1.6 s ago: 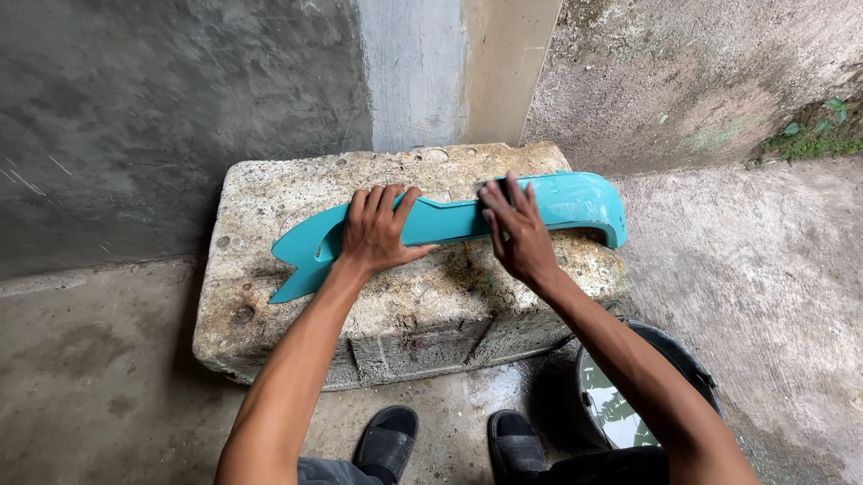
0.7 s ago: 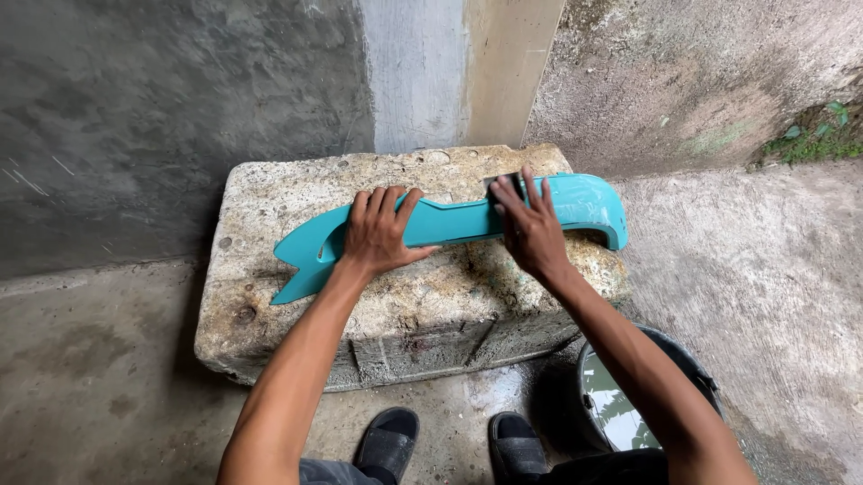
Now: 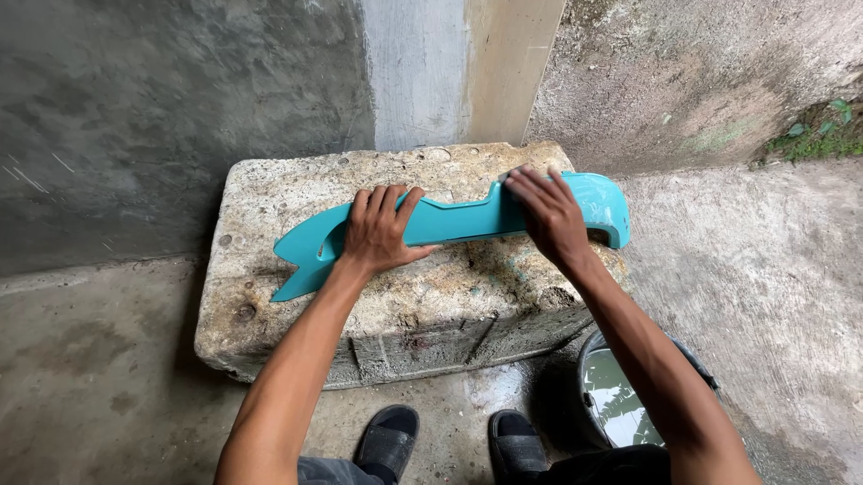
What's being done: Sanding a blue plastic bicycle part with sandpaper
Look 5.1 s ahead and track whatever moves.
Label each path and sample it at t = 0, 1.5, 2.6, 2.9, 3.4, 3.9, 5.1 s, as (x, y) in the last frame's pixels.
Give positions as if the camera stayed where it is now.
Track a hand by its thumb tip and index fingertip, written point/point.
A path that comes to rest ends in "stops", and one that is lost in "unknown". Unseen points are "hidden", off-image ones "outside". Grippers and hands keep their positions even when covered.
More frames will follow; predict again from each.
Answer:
small dark sandpaper piece: (516, 183) (502, 193) (506, 184) (502, 193) stops
right hand: (526, 202)/(504, 180) (509, 215)/(486, 201) (510, 200)/(491, 181) (504, 212)/(485, 196) stops

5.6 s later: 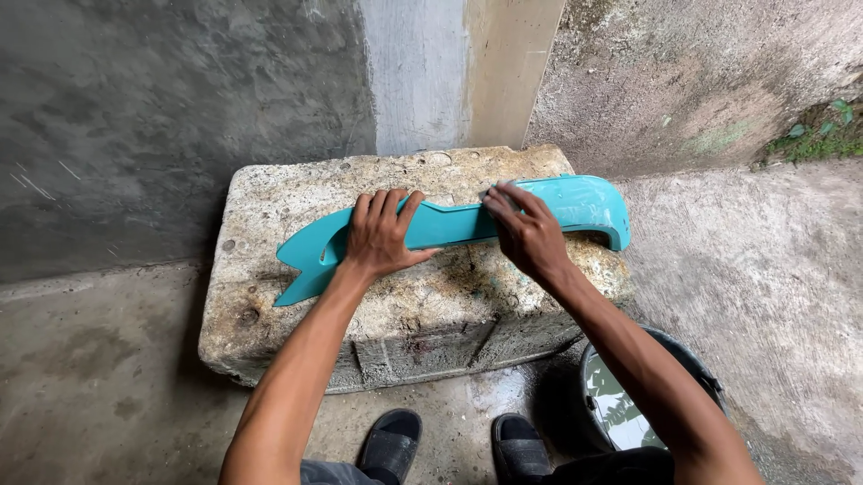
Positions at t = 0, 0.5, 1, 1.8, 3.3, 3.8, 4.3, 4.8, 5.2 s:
small dark sandpaper piece: (499, 197) (495, 204) (487, 211) (496, 190) (491, 198) (478, 197) (480, 200) (466, 202) (469, 201)
right hand: (499, 216)/(484, 202) (494, 223)/(479, 209) (484, 227)/(471, 212) (497, 213)/(480, 191) (490, 230)/(479, 195) (461, 218)/(460, 188) (465, 225)/(465, 193) (455, 232)/(452, 198) (454, 233)/(451, 197)

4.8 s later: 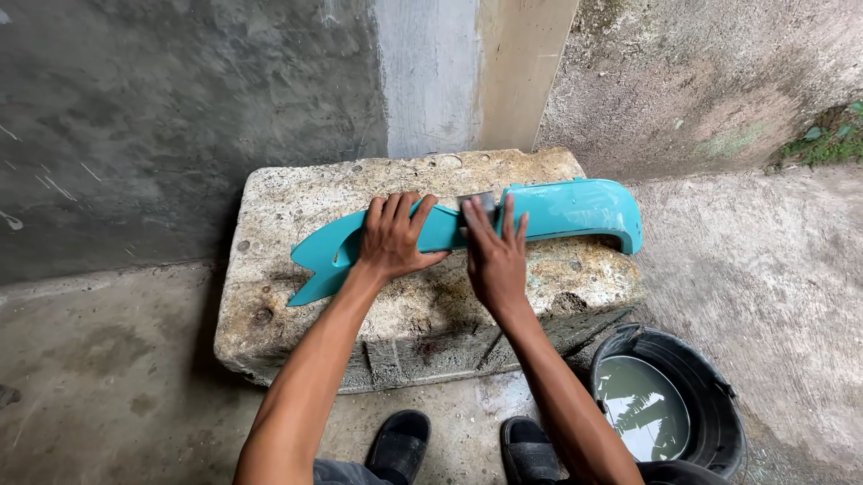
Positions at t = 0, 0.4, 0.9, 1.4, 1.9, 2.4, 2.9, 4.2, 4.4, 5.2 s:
small dark sandpaper piece: (476, 205) (479, 204) (488, 201) (498, 203) (506, 201) (504, 201) (504, 202) (476, 215) (480, 211) (502, 206)
right hand: (465, 234)/(462, 201) (464, 236)/(461, 200) (472, 229)/(471, 196) (481, 227)/(482, 194) (488, 226)/(493, 192) (488, 225)/(492, 195) (489, 225)/(494, 193) (464, 244)/(462, 207) (473, 239)/(470, 203) (484, 233)/(489, 196)

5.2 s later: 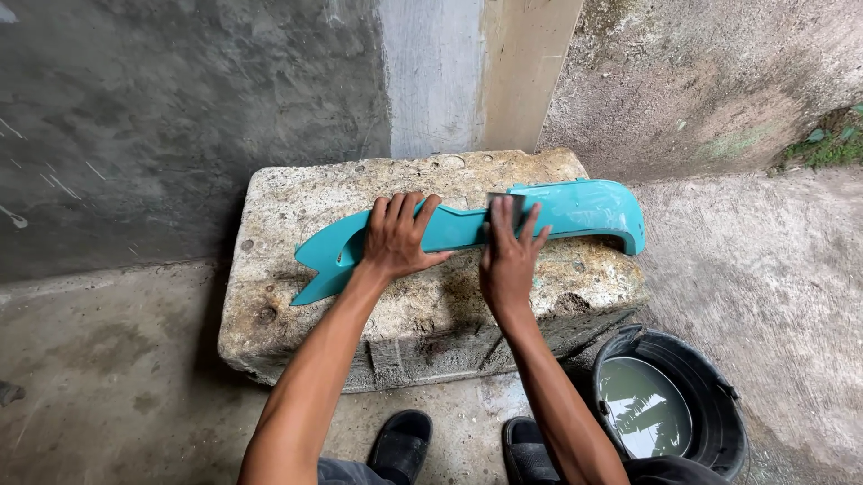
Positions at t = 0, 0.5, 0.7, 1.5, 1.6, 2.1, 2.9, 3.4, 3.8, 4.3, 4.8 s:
small dark sandpaper piece: (506, 206) (512, 203) (466, 213) (521, 200) (524, 200) (518, 205) (471, 218) (484, 215) (508, 211) (495, 216) (474, 222)
left hand: (446, 247)/(436, 200) (447, 245)/(436, 200) (448, 236)/(438, 200) (437, 239)/(415, 192) (434, 241)/(415, 198) (423, 262)/(413, 204) (415, 261)/(411, 204) (412, 261)/(411, 205) stops
right hand: (488, 233)/(493, 196) (497, 232)/(501, 193) (454, 244)/(451, 210) (506, 227)/(511, 192) (505, 227)/(512, 191) (503, 230)/(510, 192) (458, 249)/(455, 212) (469, 240)/(470, 206) (494, 236)/(499, 202) (483, 239)/(488, 206) (467, 249)/(465, 217)

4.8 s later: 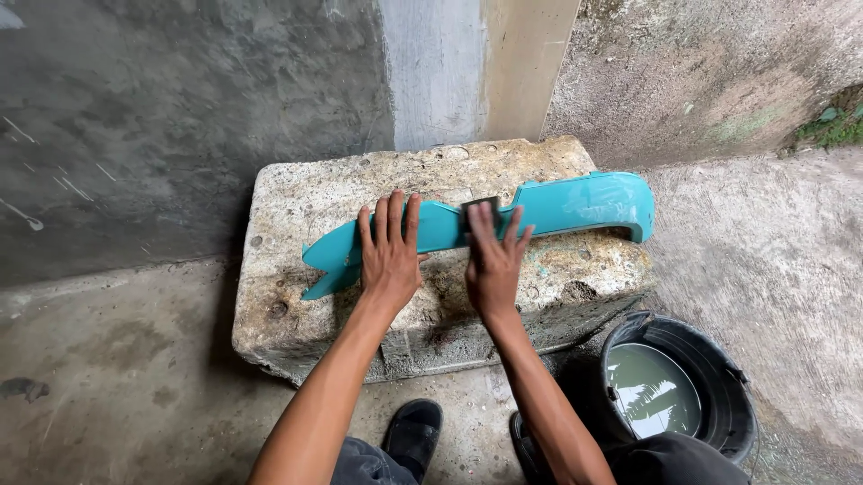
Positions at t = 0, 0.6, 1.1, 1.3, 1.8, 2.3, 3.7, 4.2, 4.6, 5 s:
small dark sandpaper piece: (480, 212) (514, 210) (499, 210) (529, 205) (528, 200) (509, 205) (461, 216) (472, 214) (521, 200) (522, 198)
right hand: (474, 239)/(471, 207) (501, 229)/(509, 198) (489, 235)/(491, 203) (511, 226)/(523, 194) (515, 227)/(521, 194) (502, 231)/(501, 193) (453, 246)/(447, 215) (466, 242)/(457, 209) (511, 228)/(510, 192) (514, 227)/(511, 192)

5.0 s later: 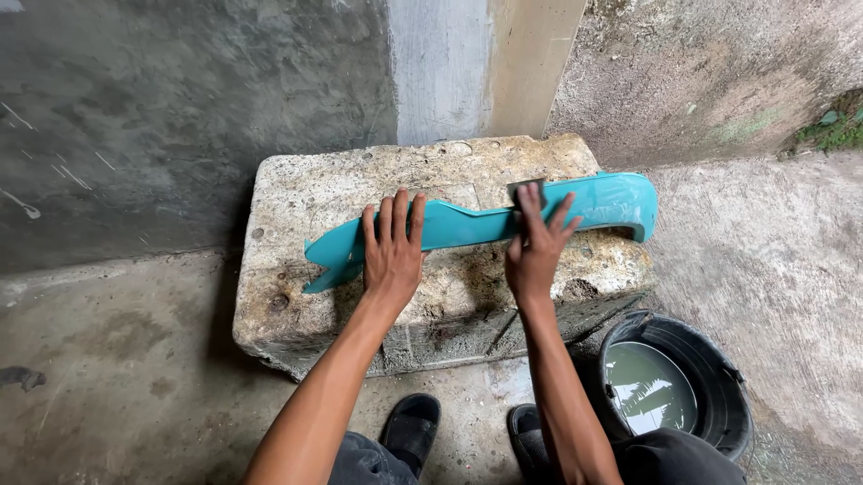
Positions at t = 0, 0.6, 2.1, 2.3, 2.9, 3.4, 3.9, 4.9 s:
small dark sandpaper piece: (527, 194) (535, 196) (492, 207) (537, 200) (537, 202) (549, 203) (548, 203) (517, 207)
right hand: (518, 224)/(516, 188) (526, 222)/(529, 190) (484, 233)/(481, 203) (526, 224)/(531, 192) (523, 228)/(531, 191) (535, 224)/(545, 190) (532, 224)/(544, 194) (506, 228)/(508, 196)

